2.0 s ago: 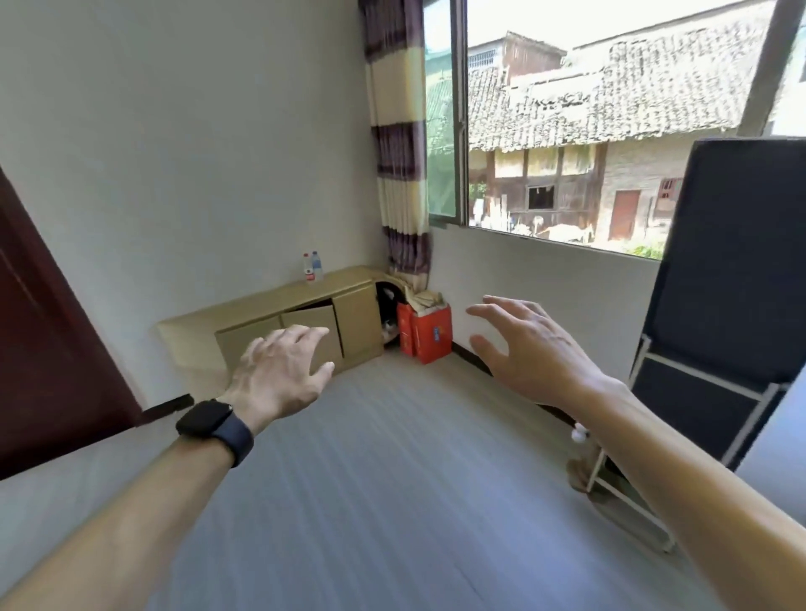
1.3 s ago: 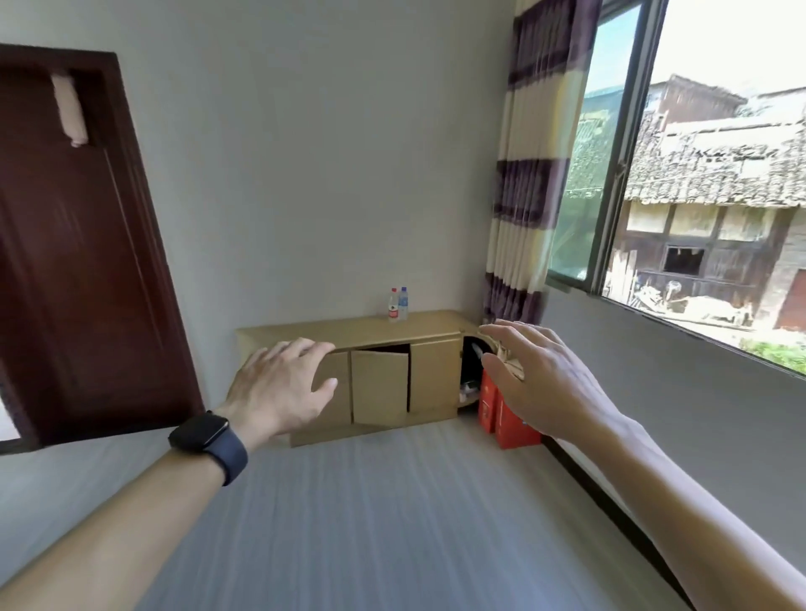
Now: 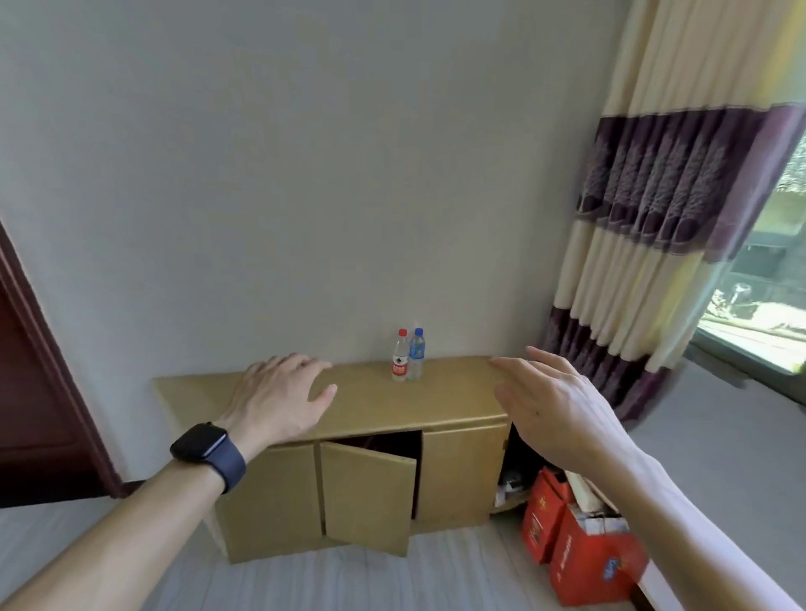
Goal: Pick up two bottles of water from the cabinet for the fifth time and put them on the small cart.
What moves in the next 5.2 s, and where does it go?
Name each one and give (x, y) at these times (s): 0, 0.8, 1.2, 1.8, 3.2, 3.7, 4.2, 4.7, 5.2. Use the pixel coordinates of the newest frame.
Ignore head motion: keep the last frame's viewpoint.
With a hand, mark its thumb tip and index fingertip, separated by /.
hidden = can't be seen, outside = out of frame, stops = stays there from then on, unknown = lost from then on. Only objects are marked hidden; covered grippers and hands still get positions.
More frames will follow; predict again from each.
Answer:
red-capped water bottle: (401, 357) (401, 357) (401, 357) (402, 355) (389, 372) (395, 375) (439, 399) (616, 556) hidden
white-capped water bottle: hidden (414, 332) (414, 332) (417, 331) (436, 361) (439, 369) (489, 417) outside hidden
left hand: (336, 383)/(330, 361) (375, 321)/(372, 319) (398, 331)/(393, 324) (403, 333)/(402, 330) (397, 345)/(394, 348) (400, 348)/(394, 346) (448, 375)/(447, 369) (629, 516)/(640, 511) unknown
right hand: (502, 385)/(491, 364) (448, 308)/(447, 303) (438, 317)/(435, 317) (415, 321)/(420, 323) (433, 345)/(441, 348) (446, 361)/(451, 362) (498, 406)/(507, 407) outside unknown

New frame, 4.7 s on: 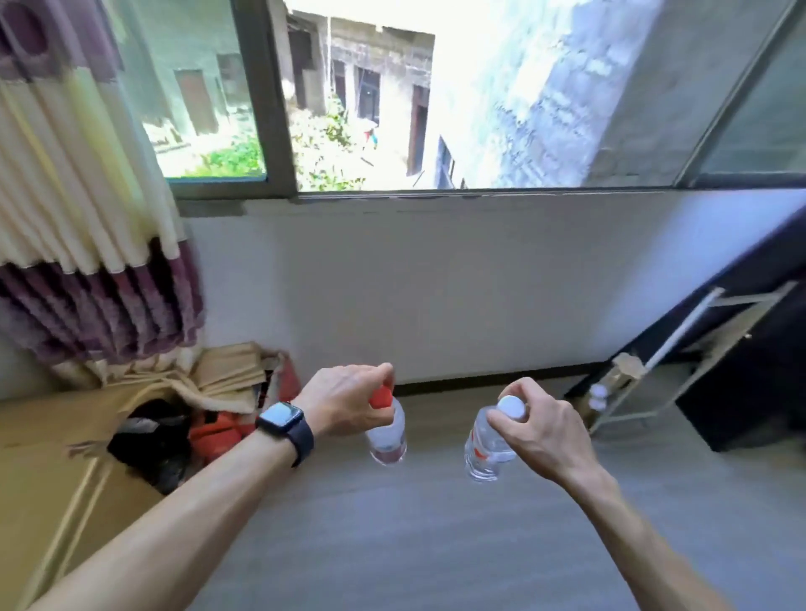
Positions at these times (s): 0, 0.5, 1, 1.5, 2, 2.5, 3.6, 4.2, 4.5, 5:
red-capped water bottle: (385, 430) (752, 401) outside outside outside outside outside outside outside outside
white-capped water bottle: (490, 441) outside outside outside outside outside outside outside outside outside
left hand: (388, 403)/(384, 388) outside outside outside outside outside outside outside outside outside
right hand: (494, 412)/(508, 409) outside outside outside outside outside outside outside outside outside

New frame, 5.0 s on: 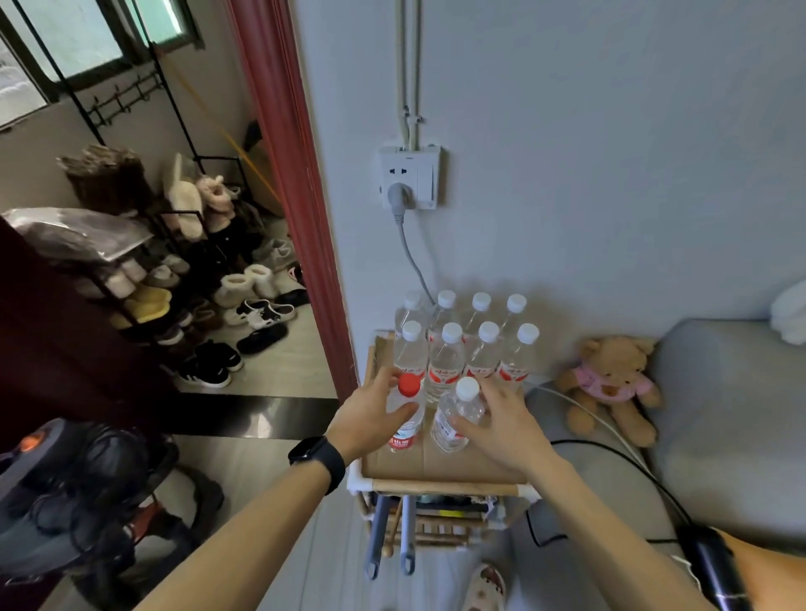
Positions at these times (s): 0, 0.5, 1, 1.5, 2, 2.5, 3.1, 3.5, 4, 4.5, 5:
red-capped water bottle: (403, 413) (406, 410) (408, 403) (409, 400) (410, 396) (411, 395) (408, 389) (407, 390) stops
white-capped water bottle: (456, 416) (462, 416) (452, 402) (451, 402) (448, 398) (450, 399) (446, 397) (446, 399) (445, 393) (446, 398) (445, 401)
left hand: (420, 404)/(405, 367) (417, 411)/(406, 369) (423, 412)/(409, 366) (423, 417)/(410, 367) (429, 414)/(403, 361) (424, 411)/(406, 378) (427, 411)/(398, 372) (425, 413)/(402, 383) (422, 394)/(405, 357) (420, 390)/(408, 354) (421, 374)/(415, 356)
right hand: (447, 410)/(460, 376) (453, 419)/(482, 378) (440, 409)/(468, 367) (438, 416)/(468, 369) (431, 411)/(464, 367) (428, 421)/(451, 395) (429, 415)/(450, 388) (429, 435)/(449, 394) (446, 400)/(459, 362) (453, 395)/(454, 363) (449, 377)/(448, 357)

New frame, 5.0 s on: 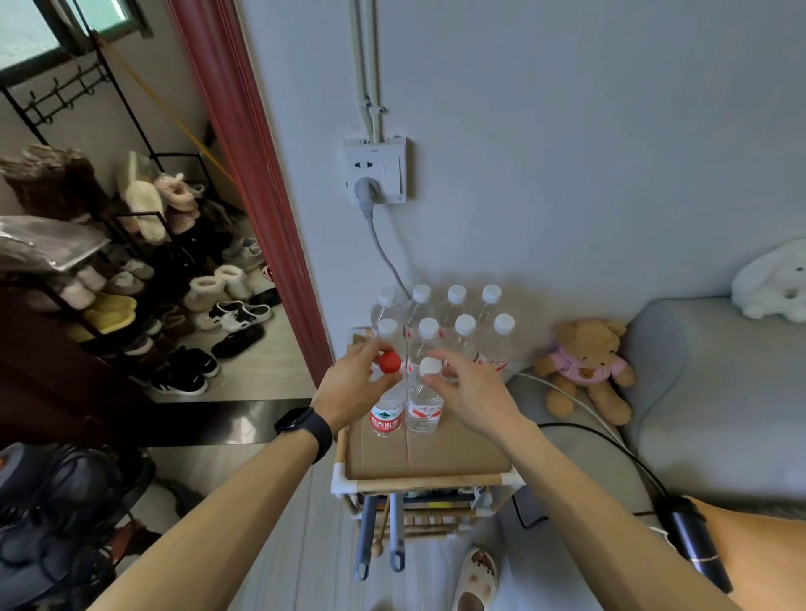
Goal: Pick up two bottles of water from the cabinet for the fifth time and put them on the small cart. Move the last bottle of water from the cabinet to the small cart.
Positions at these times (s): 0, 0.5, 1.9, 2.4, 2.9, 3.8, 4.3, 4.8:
red-capped water bottle: (387, 396) (388, 398) (398, 390) (399, 391) (403, 388) hidden hidden hidden
left hand: (400, 372)/(393, 355) (398, 376)/(389, 358) (403, 369)/(392, 349) (407, 380)/(386, 337) (401, 401)/(382, 341) outside unknown
right hand: (428, 375)/(426, 353) (426, 372)/(424, 354) (428, 381)/(427, 360) (430, 389)/(430, 361) (435, 406)/(436, 368) outside unknown

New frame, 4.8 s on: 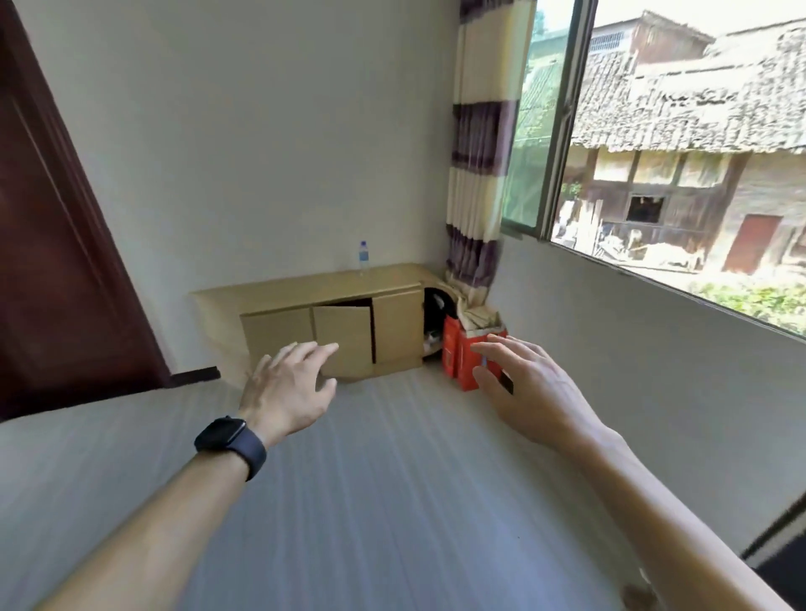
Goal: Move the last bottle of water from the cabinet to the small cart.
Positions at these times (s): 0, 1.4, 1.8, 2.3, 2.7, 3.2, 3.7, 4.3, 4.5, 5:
blue-capped water bottle: (364, 256) (364, 256) (364, 256) (364, 256) (361, 256) (371, 263) (389, 284) (358, 303) (336, 310) (295, 347)
left hand: (332, 377)/(333, 341) (314, 226)/(312, 220) (328, 254)/(327, 252) (334, 278)/(334, 274) (344, 284)/(336, 280) (344, 288)/(340, 284) (368, 287)/(366, 290) (396, 287)/(405, 294) (396, 292)/(405, 299) (396, 340)/(413, 355)
right hand: (480, 369)/(472, 345) (365, 207)/(365, 205) (358, 232)/(358, 231) (352, 238)/(360, 233) (359, 244)/(363, 246) (372, 257)/(375, 257) (388, 270)/(389, 272) (360, 281)/(356, 284) (339, 282)/(336, 286) (306, 299)/(291, 306)

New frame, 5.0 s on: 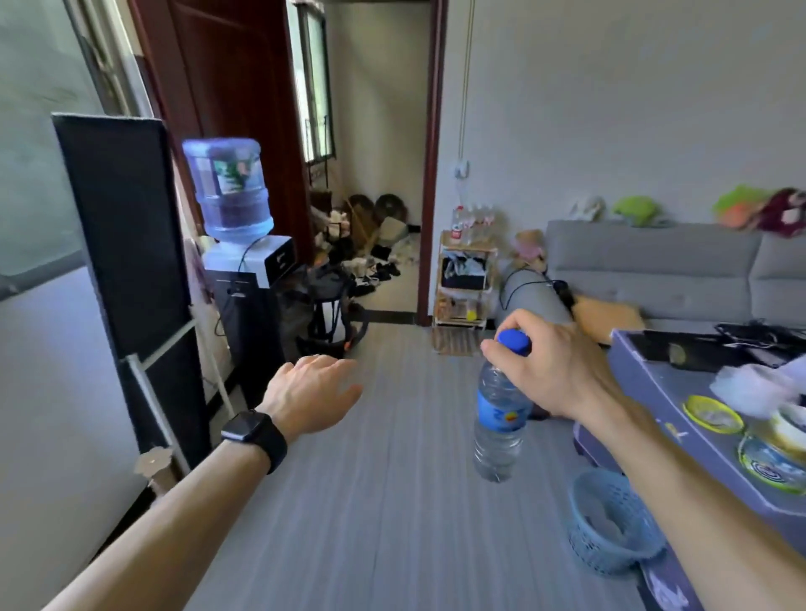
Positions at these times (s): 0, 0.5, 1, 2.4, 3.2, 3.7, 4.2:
blue-capped water bottle: (501, 411) (479, 268) (497, 226) (492, 221) (479, 223) stops
left hand: (361, 381)/(357, 360) (392, 246)/(390, 238) (431, 210)/(424, 208) (465, 198)/(461, 198) (473, 203)/(470, 201) stops
right hand: (485, 343)/(507, 349) (476, 215)/(493, 226) (491, 193)/(502, 197) (492, 204)/(495, 203) (481, 207)/(480, 206) stops

